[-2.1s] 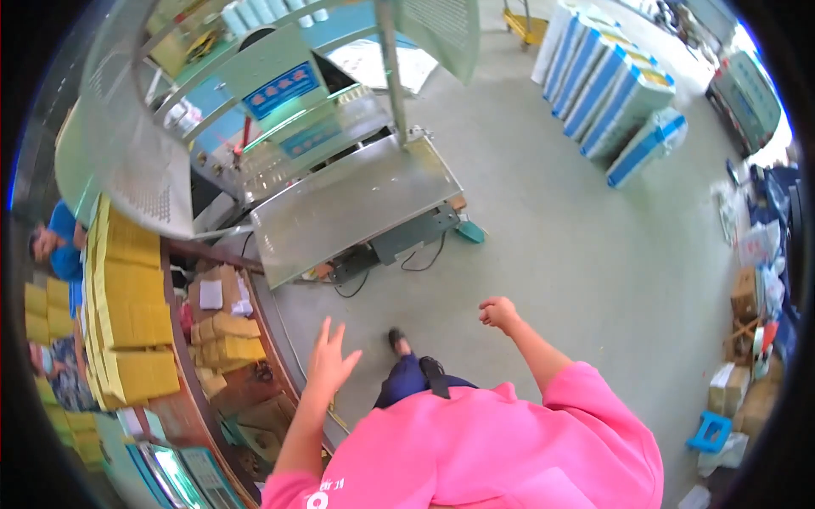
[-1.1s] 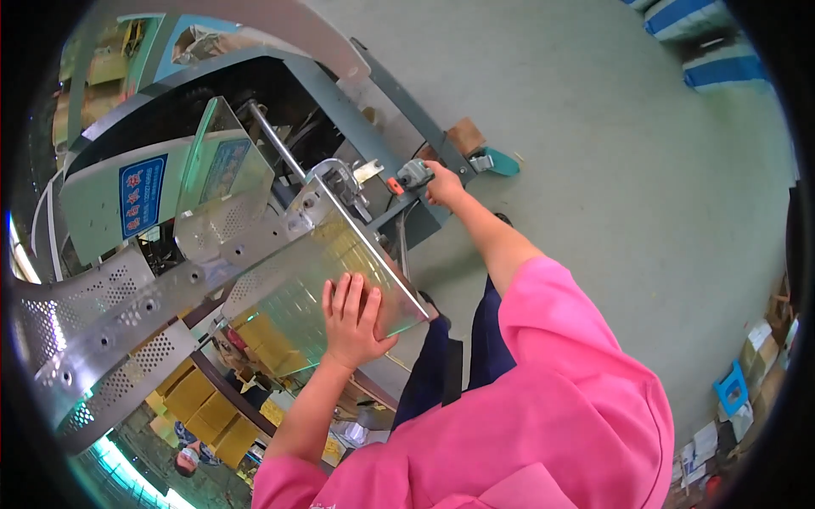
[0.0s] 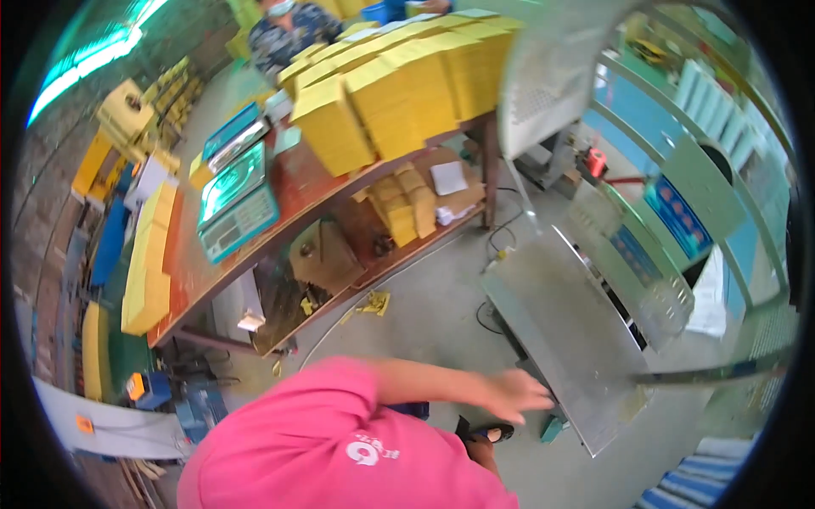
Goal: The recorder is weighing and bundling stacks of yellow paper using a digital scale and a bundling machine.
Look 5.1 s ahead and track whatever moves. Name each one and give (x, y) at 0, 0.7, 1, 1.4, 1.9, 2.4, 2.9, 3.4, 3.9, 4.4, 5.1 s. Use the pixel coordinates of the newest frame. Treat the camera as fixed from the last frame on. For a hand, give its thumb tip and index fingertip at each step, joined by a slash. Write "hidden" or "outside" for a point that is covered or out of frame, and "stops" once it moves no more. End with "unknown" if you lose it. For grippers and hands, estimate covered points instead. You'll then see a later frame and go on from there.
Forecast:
bunch of white paper sheets: (448, 178) (448, 178) (451, 187) (456, 198) (461, 212) hidden hidden hidden (438, 228) (267, 212) (235, 180)
left hand: (517, 422)/(545, 403) (342, 339)/(339, 337) (342, 311)/(340, 313) (347, 312)/(342, 314) (339, 293)/(338, 292) (350, 289)/(351, 289) (348, 290)/(348, 292) (344, 314)/(343, 311) (363, 284)/(368, 281) (265, 221)/(277, 219) (225, 200)/(219, 201)
right hand: (468, 440)/(469, 436) (440, 230)/(444, 232) (462, 200)/(475, 204) (470, 193)/(481, 197) (468, 208)/(475, 208) (460, 205)/(466, 200) (456, 182)/(465, 183) (455, 169)/(466, 170) (462, 240)/(466, 240) (304, 226)/(308, 216) (256, 182)/(262, 182)

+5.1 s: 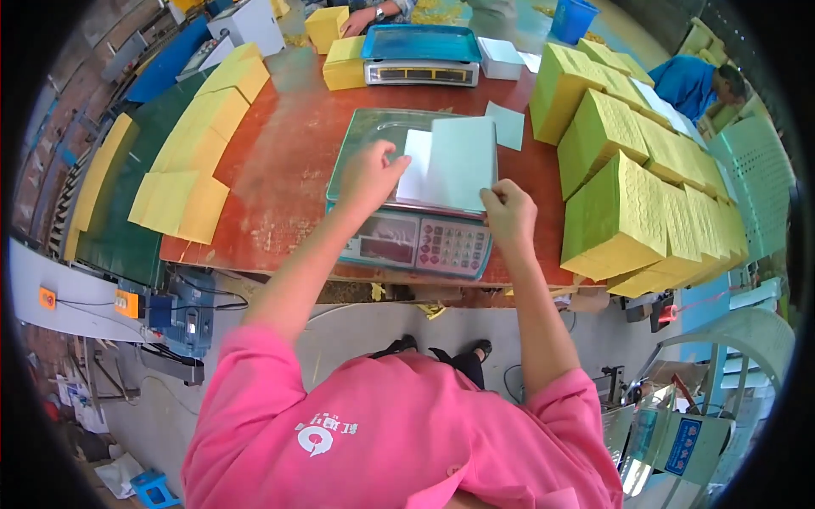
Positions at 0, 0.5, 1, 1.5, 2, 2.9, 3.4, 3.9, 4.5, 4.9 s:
stack of yellow paper: (613, 220) (613, 220) (613, 220) (613, 220) (613, 220) (613, 220) (613, 220) (632, 248) (583, 284) (593, 271)
white paper sheet: hidden (381, 147) (408, 149) (403, 151) (391, 137) (628, 195) (611, 191) (628, 205) (618, 277) (601, 241)
white paper sheet: hidden hidden hidden (448, 166) (495, 218) (531, 338) (532, 345) (543, 338) (558, 329) (562, 318)
left hand: (408, 170)/(392, 156) (369, 166)/(377, 163) (380, 150)/(393, 146) (374, 153)/(388, 149) (372, 159)/(382, 150) (628, 193)/(617, 151) (604, 191)/(601, 140) (646, 187)/(643, 165) (628, 255)/(636, 238) (611, 234)/(611, 198)
right hand: (484, 196)/(490, 202) (429, 205)/(437, 206) (456, 164)/(471, 161) (469, 157)/(473, 157) (530, 233)/(530, 233) (550, 331)/(551, 323) (548, 337)/(548, 329) (584, 313)/(586, 308) (577, 320)/(574, 308) (576, 314)/(577, 306)

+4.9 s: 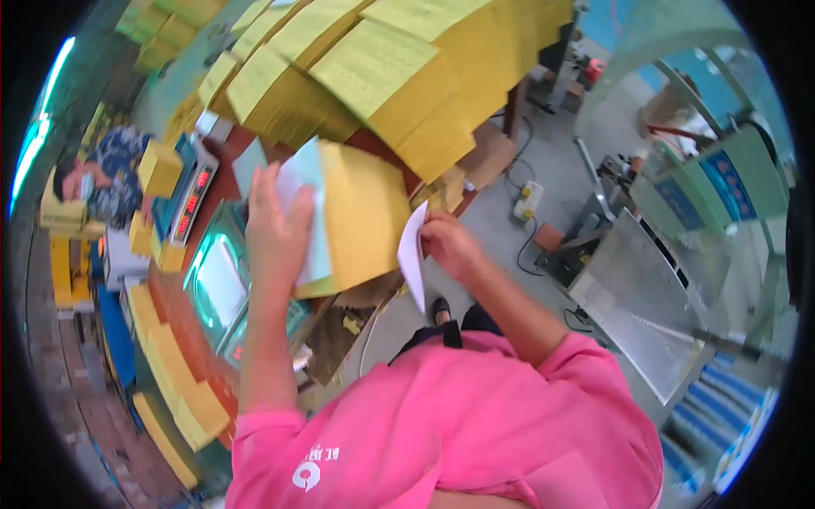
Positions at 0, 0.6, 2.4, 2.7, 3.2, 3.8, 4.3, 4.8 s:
stack of yellow paper: (357, 216) (598, 323) (682, 327) (655, 314) (660, 318) (649, 307) (650, 309) (655, 312)
white paper sheet: (307, 210) (562, 310) hidden hidden hidden hidden hidden hidden
white paper sheet: (413, 255) (625, 394) (680, 380) (679, 385) (670, 345) (669, 331) hidden hidden
left hand: (299, 198)/(273, 171) (589, 296)/(591, 278) (666, 287)/(659, 287) (656, 287)/(644, 281) (661, 293)/(650, 287) (650, 283)/(642, 277) (655, 289)/(645, 279) (648, 281)/(643, 275)
right hand: (424, 234)/(416, 228) (643, 381)/(643, 371) (685, 378)/(688, 374) (685, 379)/(687, 375) (677, 340)/(674, 336) (675, 330)/(674, 323) (682, 328)/(682, 320) (688, 338)/(682, 329)

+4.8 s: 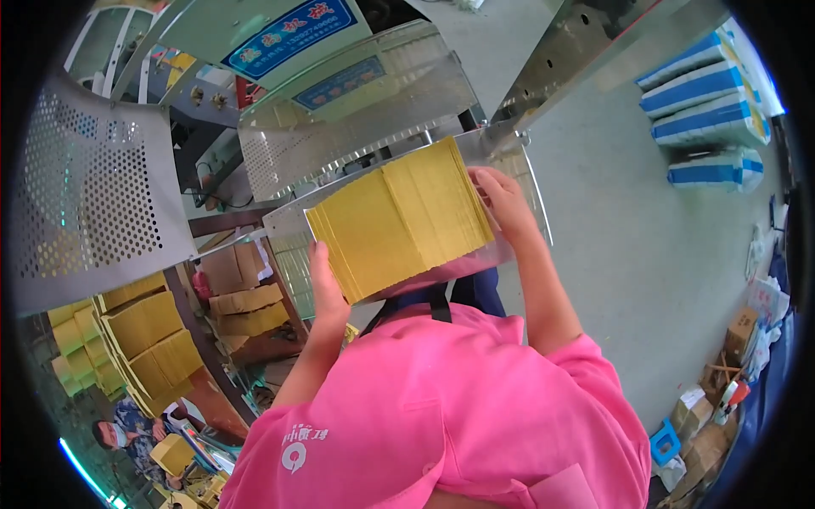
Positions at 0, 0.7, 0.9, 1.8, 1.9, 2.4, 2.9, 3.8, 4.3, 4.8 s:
stack of yellow paper: (400, 219) (400, 221) (398, 223) (438, 161) (434, 162) (410, 170) (414, 165) (425, 166) (425, 164) (442, 160)
left hand: (321, 245)/(332, 230) (320, 246)/(338, 235) (316, 239)/(344, 235) (407, 220)/(390, 197) (402, 221)/(379, 193) (406, 225)/(365, 180) (382, 235)/(356, 184) (379, 236)/(354, 180) (377, 235)/(358, 187) (364, 225)/(359, 189)
right hand: (477, 176)/(464, 174) (476, 192)/(463, 182) (471, 195)/(458, 186) (523, 174)/(524, 156) (538, 182)/(536, 161) (423, 174)/(417, 106) (408, 169)/(395, 120) (381, 216)/(345, 188) (379, 216)/(350, 186) (373, 196)/(348, 167)

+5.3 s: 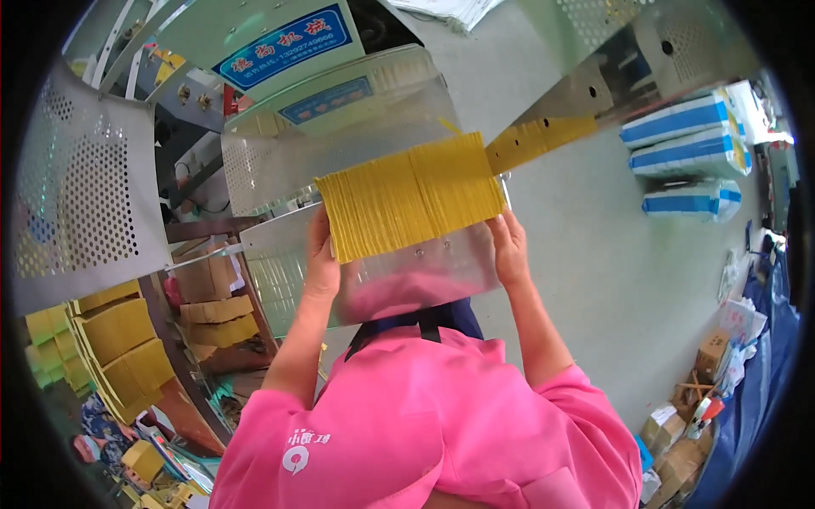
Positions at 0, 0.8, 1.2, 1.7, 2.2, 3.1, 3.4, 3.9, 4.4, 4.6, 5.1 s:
stack of yellow paper: (411, 196) (381, 204) (387, 205) (393, 209) (385, 210) (382, 168) (382, 169) (388, 167) (393, 166) (389, 168) (365, 234)
red plastic tie string: hidden hidden hidden hidden hidden hidden hidden (386, 159) (390, 156) (385, 158) (362, 226)
left hand: (336, 226)/(333, 203) (338, 226)/(334, 221) (305, 222)/(329, 215) (311, 227)/(333, 210) (308, 230)/(328, 214) (319, 180)/(326, 163) (323, 184)/(332, 174) (327, 182)/(338, 174) (332, 180)/(347, 174) (329, 182)/(344, 175) (303, 252)/(323, 242)
right hand: (496, 213)/(486, 200) (476, 196)/(460, 187) (471, 199)/(461, 192) (469, 194)/(461, 173) (452, 180)/(442, 161) (443, 145)/(435, 123) (440, 148)/(431, 127) (445, 145)/(431, 129) (450, 144)/(429, 143) (446, 145)/(426, 141) (415, 210)/(413, 177)

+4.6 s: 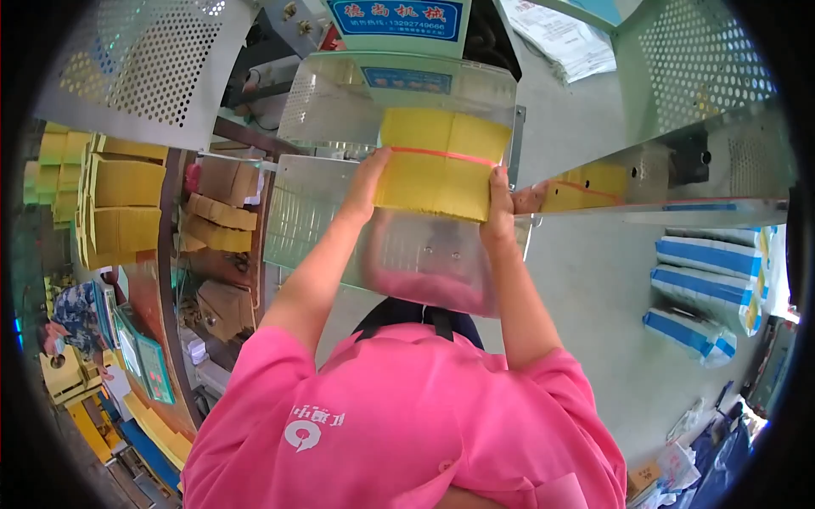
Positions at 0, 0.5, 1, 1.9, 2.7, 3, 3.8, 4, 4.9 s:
stack of yellow paper: (441, 164) (391, 210) (398, 212) (408, 214) (404, 217) (408, 215) (394, 226) (394, 226) (350, 244)
white paper sheet: hidden hidden hidden hidden hidden hidden hidden (464, 237) (427, 285)
red plastic tie string: (442, 154) (392, 202) (404, 205) (414, 207) (408, 221) (420, 223) (455, 229) (464, 231) (433, 280)
left hand: (384, 149)/(399, 151) (329, 197)/(351, 198) (335, 206)/(343, 202) (344, 184)/(370, 187) (360, 184)/(377, 179) (349, 249)/(341, 190) (304, 230)/(313, 176) (411, 215)/(409, 149) (417, 285)/(451, 219)
right hand: (499, 169)/(484, 157) (445, 210)/(458, 182) (467, 219)/(460, 198) (472, 231)/(469, 213) (467, 216)/(480, 192) (442, 265)/(480, 226) (468, 265)/(480, 229) (489, 222)/(483, 195) (435, 241)/(428, 242)

